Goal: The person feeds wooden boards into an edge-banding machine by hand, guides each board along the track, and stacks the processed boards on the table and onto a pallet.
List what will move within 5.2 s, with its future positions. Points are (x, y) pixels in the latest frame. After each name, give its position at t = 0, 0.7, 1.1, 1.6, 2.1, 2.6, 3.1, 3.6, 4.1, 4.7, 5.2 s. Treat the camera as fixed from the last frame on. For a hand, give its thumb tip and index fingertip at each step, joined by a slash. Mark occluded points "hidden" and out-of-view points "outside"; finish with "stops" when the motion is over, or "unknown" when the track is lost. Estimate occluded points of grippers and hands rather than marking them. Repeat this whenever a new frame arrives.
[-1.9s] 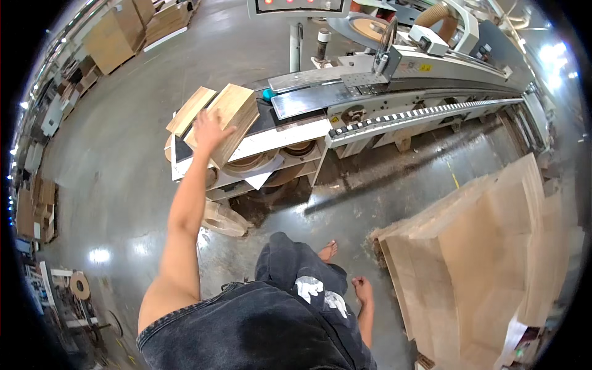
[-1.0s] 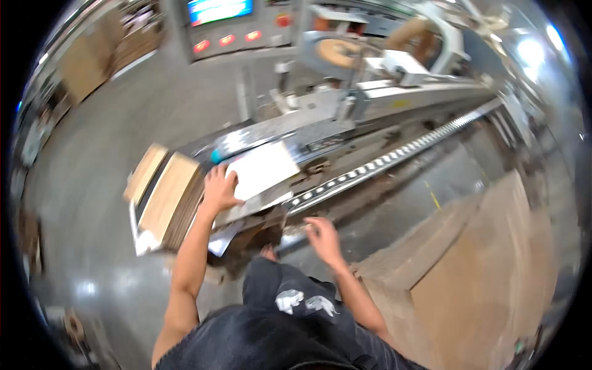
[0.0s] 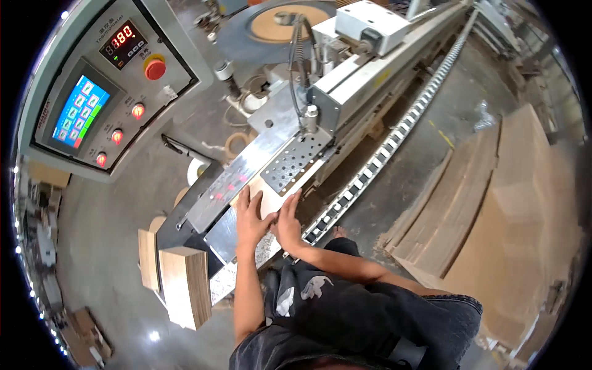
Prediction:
light wooden board: (276, 183) (310, 168) (348, 130) hidden hidden hidden hidden hidden hidden hidden hidden
light wooden board: (176, 287) (176, 287) (176, 287) (175, 289) (172, 282) (231, 245) (247, 220) stops
left hand: (273, 215)/(259, 194) (247, 263)/(234, 260) (250, 251)/(236, 246) (203, 291)/(176, 285) (191, 303)/(169, 291) (247, 262)/(228, 240) (259, 237)/(247, 216) stops
right hand: (272, 224)/(292, 194) (302, 183)/(328, 151) (329, 150)/(357, 130) (314, 190)/(319, 185) stops

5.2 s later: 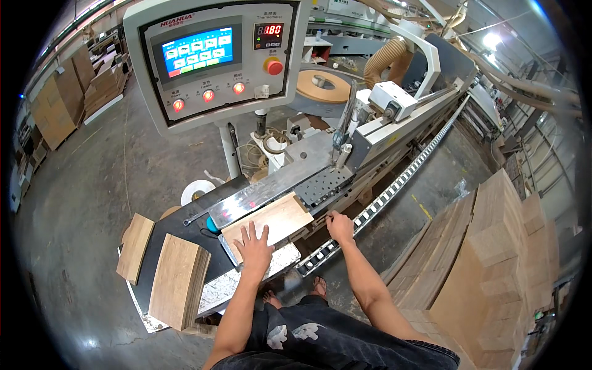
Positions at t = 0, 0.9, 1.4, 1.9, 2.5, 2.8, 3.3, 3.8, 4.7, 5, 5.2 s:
light wooden board: (267, 225) (267, 221) (281, 216) (307, 201) (346, 184) hidden hidden hidden hidden hidden hidden
light wooden board: (173, 280) (173, 280) (173, 280) (173, 280) (173, 280) (173, 280) (177, 279) (179, 260) (273, 220) (277, 217) (289, 210)
left hand: (272, 249)/(266, 227) (274, 246)/(266, 224) (287, 237)/(279, 219) (286, 253)/(277, 236) (280, 263)/(270, 247) (216, 274)/(199, 259) (198, 298)/(166, 274) (189, 292)/(166, 258) (267, 236)/(268, 221) (262, 252)/(259, 237) (266, 256)/(259, 237)
right hand: (327, 217)/(330, 216) (285, 249)/(303, 229) (286, 239)/(306, 222) (301, 222)/(326, 204) (336, 192)/(360, 181) (315, 215)/(323, 204) (306, 236)/(310, 231) (304, 234)/(309, 232) (264, 257)/(286, 234) (265, 252)/(291, 231) (270, 245)/(301, 225)

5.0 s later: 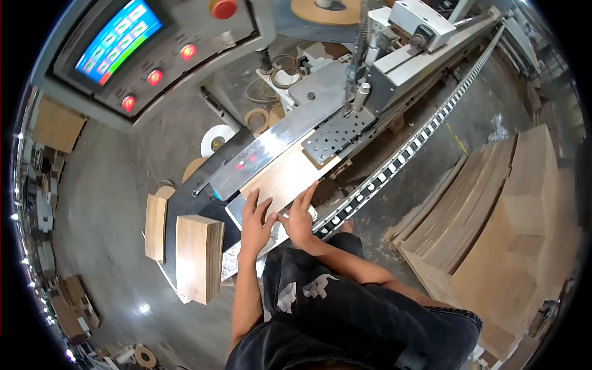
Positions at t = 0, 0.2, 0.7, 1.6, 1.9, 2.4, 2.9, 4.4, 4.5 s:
light wooden board: (287, 176) (300, 166) (332, 152) hidden hidden hidden hidden hidden hidden
light wooden board: (191, 258) (191, 258) (191, 258) (191, 258) (186, 245) (189, 244) (226, 216) (291, 174) (292, 172)
left hand: (274, 216)/(269, 200) (279, 220)/(269, 200) (274, 212)/(255, 197) (241, 225)/(229, 213) (191, 264)/(174, 254) (199, 275)/(180, 250) (230, 251)/(212, 220) (297, 197)/(288, 173) (296, 197)/(286, 173)
right hand: (278, 213)/(306, 188) (283, 205)/(317, 179) (314, 181)/(345, 158) (327, 184)/(332, 170) (313, 196)/(320, 194) (321, 191)/(327, 190) (323, 187)/(327, 187) (295, 204)/(319, 176) (294, 203)/(320, 176)

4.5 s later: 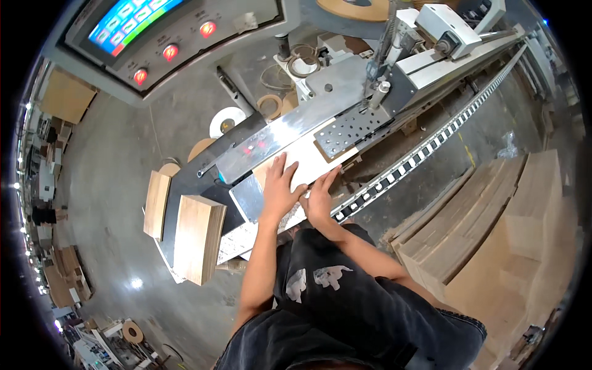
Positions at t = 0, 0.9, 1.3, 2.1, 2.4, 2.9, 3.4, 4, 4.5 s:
light wooden board: (302, 162) (346, 140) (379, 129) hidden hidden hidden hidden hidden hidden
light wooden board: (191, 239) (191, 239) (191, 239) (192, 240) (196, 234) (187, 229) (279, 192) (288, 170) (292, 167)
left hand: (303, 187)/(295, 162) (302, 191)/(268, 168) (307, 182)/(270, 160) (212, 235)/(184, 223) (217, 250)/(186, 227) (207, 250)/(184, 222) (288, 213)/(281, 182) (295, 195)/(290, 167) (298, 193)/(295, 162)
right hand: (300, 193)/(329, 169) (337, 162)/(367, 136) (371, 135)/(400, 120) (342, 175)/(348, 174) (345, 171)/(352, 169) (347, 172)/(354, 169) (344, 175)/(350, 174) (322, 191)/(334, 177) (288, 205)/(316, 177)

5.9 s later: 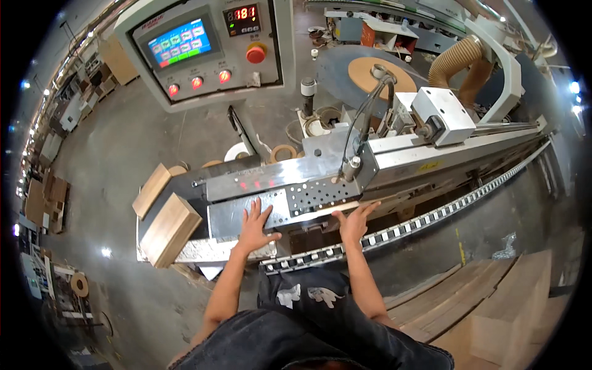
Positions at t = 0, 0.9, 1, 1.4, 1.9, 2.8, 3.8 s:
light wooden board: (165, 228) (163, 228) (164, 229) (163, 225) (216, 224) (259, 206) (293, 203)
left hand: (279, 237)/(270, 207) (183, 243)/(167, 223) (180, 247)/(163, 225) (171, 247)/(161, 220) (223, 246)/(220, 216) (264, 233)/(264, 205) (261, 218)/(257, 200)
right hand: (335, 210)/(369, 203) (303, 231)/(310, 230) (305, 232)/(313, 231) (308, 232)/(317, 231) (308, 231)/(314, 229) (274, 241)/(293, 229) (265, 229)/(293, 222)

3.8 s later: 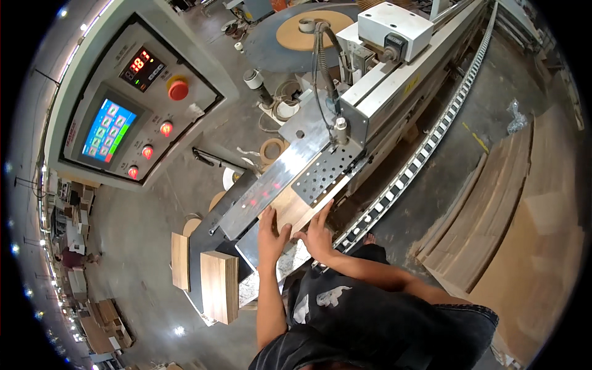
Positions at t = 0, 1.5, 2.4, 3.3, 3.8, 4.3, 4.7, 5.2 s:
light wooden board: (214, 287) (214, 287) (214, 287) (217, 281) (257, 249) (288, 216) (290, 212) (310, 198)
left hand: (288, 225)/(274, 211) outside outside (233, 297)/(206, 278) (271, 270)/(251, 243) (303, 233)/(290, 210) (296, 238)/(283, 217) (286, 255)/(266, 236)
right hand: (298, 232)/(319, 210) (340, 204)/(345, 196) (349, 198)/(356, 193) (348, 202)/(354, 198) (351, 198)/(355, 194) (301, 246)/(315, 221) (294, 240)/(312, 219) (301, 228)/(330, 201)

